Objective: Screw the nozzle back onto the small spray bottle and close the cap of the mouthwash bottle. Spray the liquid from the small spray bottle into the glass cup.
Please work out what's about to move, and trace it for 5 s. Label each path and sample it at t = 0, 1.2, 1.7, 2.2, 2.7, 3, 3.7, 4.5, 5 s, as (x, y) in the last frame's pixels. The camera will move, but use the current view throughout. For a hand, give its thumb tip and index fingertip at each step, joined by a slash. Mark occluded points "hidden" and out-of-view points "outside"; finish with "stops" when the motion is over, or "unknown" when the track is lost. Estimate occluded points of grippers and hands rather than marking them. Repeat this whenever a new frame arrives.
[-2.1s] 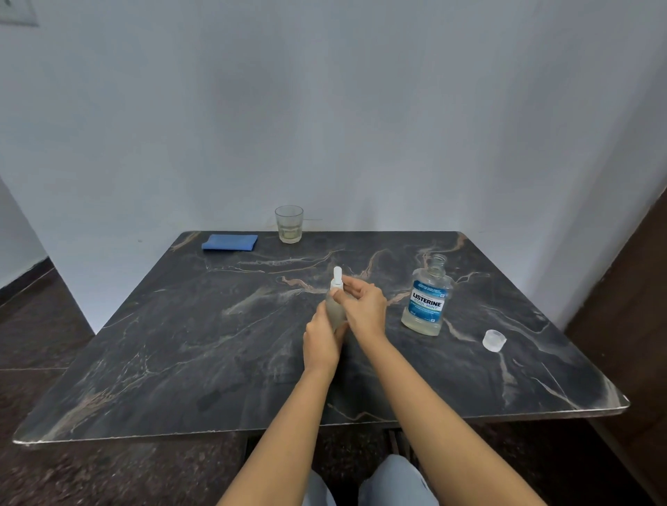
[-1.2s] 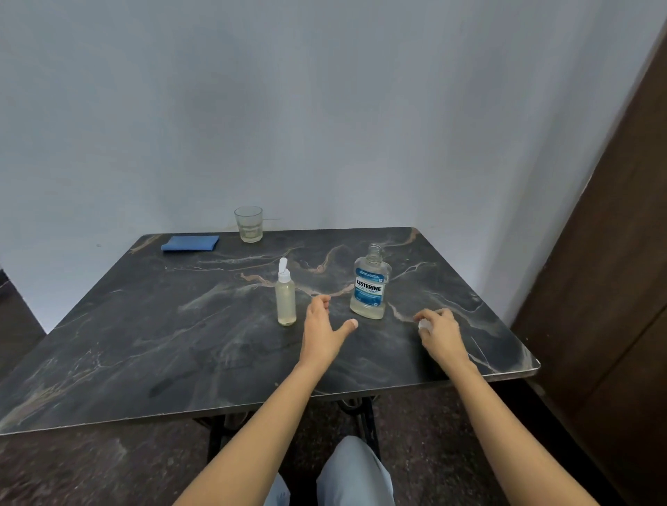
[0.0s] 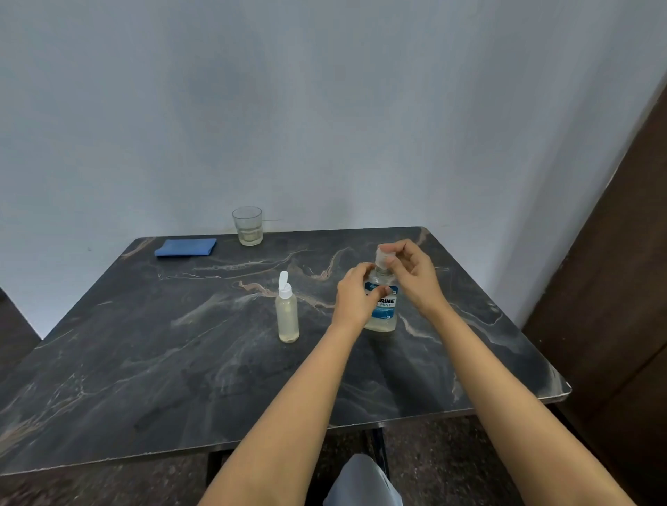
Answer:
clear glass cup: (248, 226) (248, 226) (248, 226) (248, 226) (248, 226) (248, 226) (250, 224) (226, 288) (227, 318)
left hand: (387, 287)/(375, 267) (392, 287)/(372, 273) (402, 284)/(381, 270) (327, 215)/(312, 203) (254, 246)/(234, 241) (261, 246)/(236, 236) (265, 226)/(238, 216) (245, 290)/(214, 268) (248, 325)/(215, 296)
right hand: (387, 257)/(384, 253) (370, 257)/(390, 255) (386, 251)/(402, 249) (357, 214)/(366, 206) (304, 263)/(303, 259) (295, 260)/(295, 256) (289, 262)/(296, 255) (307, 283)/(295, 285) (291, 316)/(284, 292)

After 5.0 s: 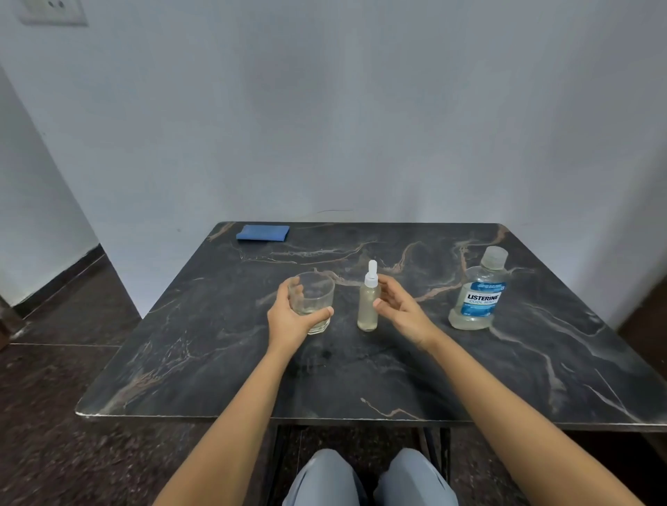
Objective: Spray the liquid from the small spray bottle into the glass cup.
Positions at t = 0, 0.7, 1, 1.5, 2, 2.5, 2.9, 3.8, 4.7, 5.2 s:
small clear pump spray bottle: (369, 303) (366, 300) (355, 301) (351, 304) (350, 303) (350, 305) (356, 302) (365, 306) (361, 213) (354, 213)
clear glass cup: (313, 302) (310, 301) (309, 301) (310, 302) (311, 301) (310, 302) (310, 301) (310, 301) (321, 216) (318, 214)
left hand: (333, 310)/(301, 280) (329, 322)/(305, 289) (327, 323)/(306, 289) (328, 324)/(305, 289) (328, 323)/(305, 288) (327, 323)/(306, 289) (328, 324)/(305, 289) (329, 324)/(302, 291) (332, 225)/(310, 212) (331, 221)/(307, 211)
right hand: (375, 306)/(369, 282) (347, 291)/(353, 260) (336, 299)/(320, 261) (326, 300)/(317, 270) (326, 299)/(317, 268) (325, 303)/(316, 270) (341, 292)/(348, 263) (359, 319)/(361, 295) (356, 219)/(366, 207) (350, 220)/(359, 209)

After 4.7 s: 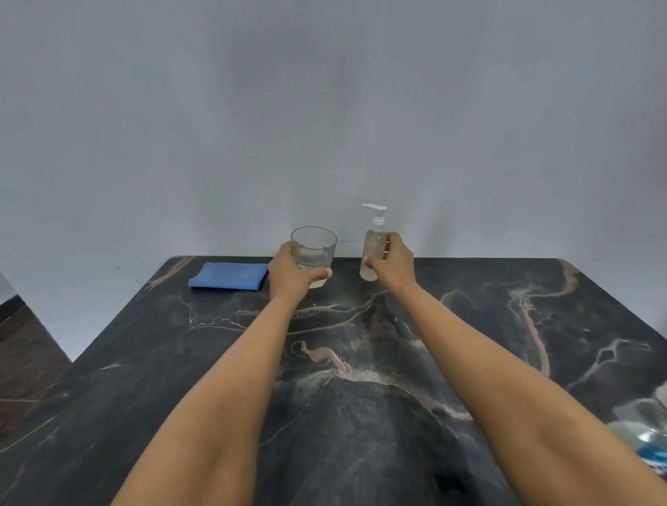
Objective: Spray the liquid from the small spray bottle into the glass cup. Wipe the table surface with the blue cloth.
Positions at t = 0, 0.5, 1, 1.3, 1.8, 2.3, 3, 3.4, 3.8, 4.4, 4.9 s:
Listerine mouthwash bottle: (646, 440) (646, 440) (646, 440) (646, 440) (646, 440) (586, 393) (453, 241) (447, 241) stops
translucent white mouthwash cap: outside outside outside outside outside (622, 345) (459, 207) stops
left hand: (329, 268)/(297, 247) (328, 260)/(293, 242) (337, 293)/(294, 274) (363, 366)/(326, 336) (399, 429)/(375, 401) (358, 369)/(338, 350) (366, 306)/(349, 295) (365, 304)/(350, 295) (299, 314)/(290, 302) (217, 349)/(202, 332) (215, 349)/(196, 330)
right hand: (365, 258)/(379, 239) (357, 258)/(368, 240) (374, 299)/(384, 274) (415, 397)/(429, 364) (572, 501)/outside (519, 388)/(608, 376) (420, 245)/(468, 240) (416, 252)/(460, 246) (423, 258)/(455, 248) (235, 293)/(240, 267) (249, 283)/(246, 284)

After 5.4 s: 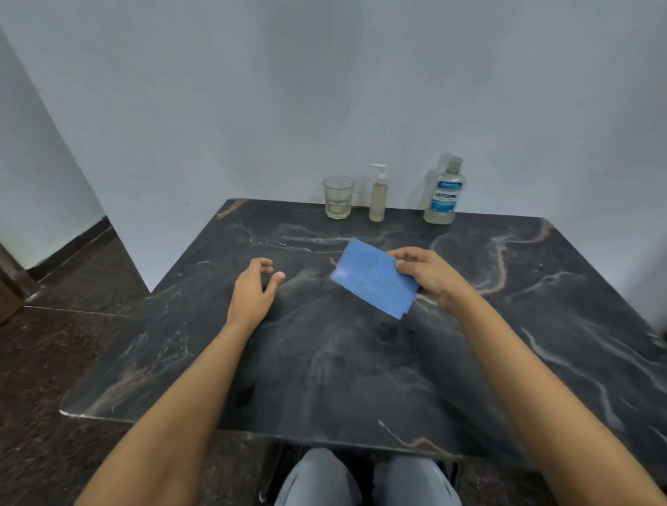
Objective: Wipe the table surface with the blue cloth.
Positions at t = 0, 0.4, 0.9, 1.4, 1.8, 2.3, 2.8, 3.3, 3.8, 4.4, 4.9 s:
folded blue cloth: (375, 278) (467, 380) (475, 383) (444, 366) (452, 335) (478, 341) (453, 399) (325, 369) (367, 323) (378, 348) (241, 385)
left hand: (284, 275)/(273, 268) (353, 329)/(342, 317) (394, 385)/(385, 368) (391, 380)/(383, 366) (386, 374)/(378, 361) (385, 371)/(376, 353) (262, 338)/(252, 325) (220, 339)/(217, 331) (209, 337)/(214, 328) (207, 337)/(213, 330) (192, 337)/(200, 327)
right hand: (401, 269)/(389, 264) (495, 366)/(476, 347) (448, 392)/(433, 358) (442, 377)/(429, 345) (442, 338)/(439, 312) (473, 338)/(471, 313) (456, 392)/(444, 354) (322, 383)/(313, 350) (352, 325)/(349, 300) (370, 343)/(359, 315) (235, 402)/(221, 370)

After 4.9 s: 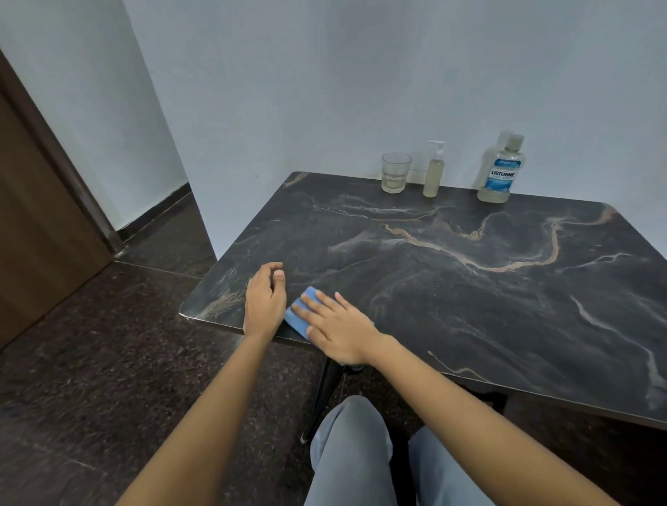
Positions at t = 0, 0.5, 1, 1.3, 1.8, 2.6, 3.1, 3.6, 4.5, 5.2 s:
folded blue cloth: (312, 315) (420, 279) (272, 302) (348, 318) (249, 287) (304, 247) (322, 308) (270, 248) (296, 281) (407, 316)
left hand: (276, 271)/(281, 266) (242, 278)/(235, 271) (231, 274)/(234, 269) (230, 273)/(234, 270) (209, 268)/(216, 266) (211, 268)/(212, 266) (200, 267)/(214, 265) (213, 264)/(214, 266) (229, 271)/(227, 279) (345, 286)/(332, 290)
right hand: (310, 323)/(298, 300) (413, 272)/(410, 254) (272, 307)/(261, 286) (349, 307)/(334, 286) (248, 289)/(244, 269) (298, 243)/(299, 227) (324, 297)/(306, 281) (267, 244)/(264, 229) (293, 284)/(287, 262) (405, 314)/(397, 288)

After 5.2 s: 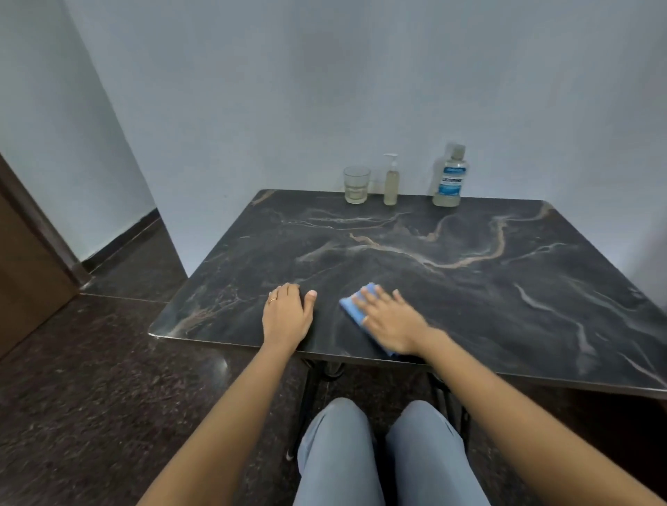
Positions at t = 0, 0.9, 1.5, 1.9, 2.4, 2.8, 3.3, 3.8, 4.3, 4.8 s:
folded blue cloth: (369, 315) (460, 350) (537, 316) (481, 363) (498, 285) (408, 305) (525, 306) (427, 242) (329, 269) (320, 334)
left hand: (310, 292)/(298, 298) (409, 301)/(392, 292) (408, 304)/(390, 295) (402, 296)/(388, 291) (392, 289)/(381, 286) (385, 286)/(377, 284) (348, 262)/(338, 264) (337, 258)/(331, 258) (316, 256)/(316, 259) (280, 281)/(283, 291)
right hand: (366, 313)/(359, 290) (462, 349)/(448, 319) (521, 308)/(523, 288) (485, 354)/(477, 320) (493, 278)/(496, 262) (404, 301)/(400, 279) (519, 293)/(518, 274) (422, 236)/(426, 225) (322, 271)/(317, 254) (316, 334)/(300, 313)

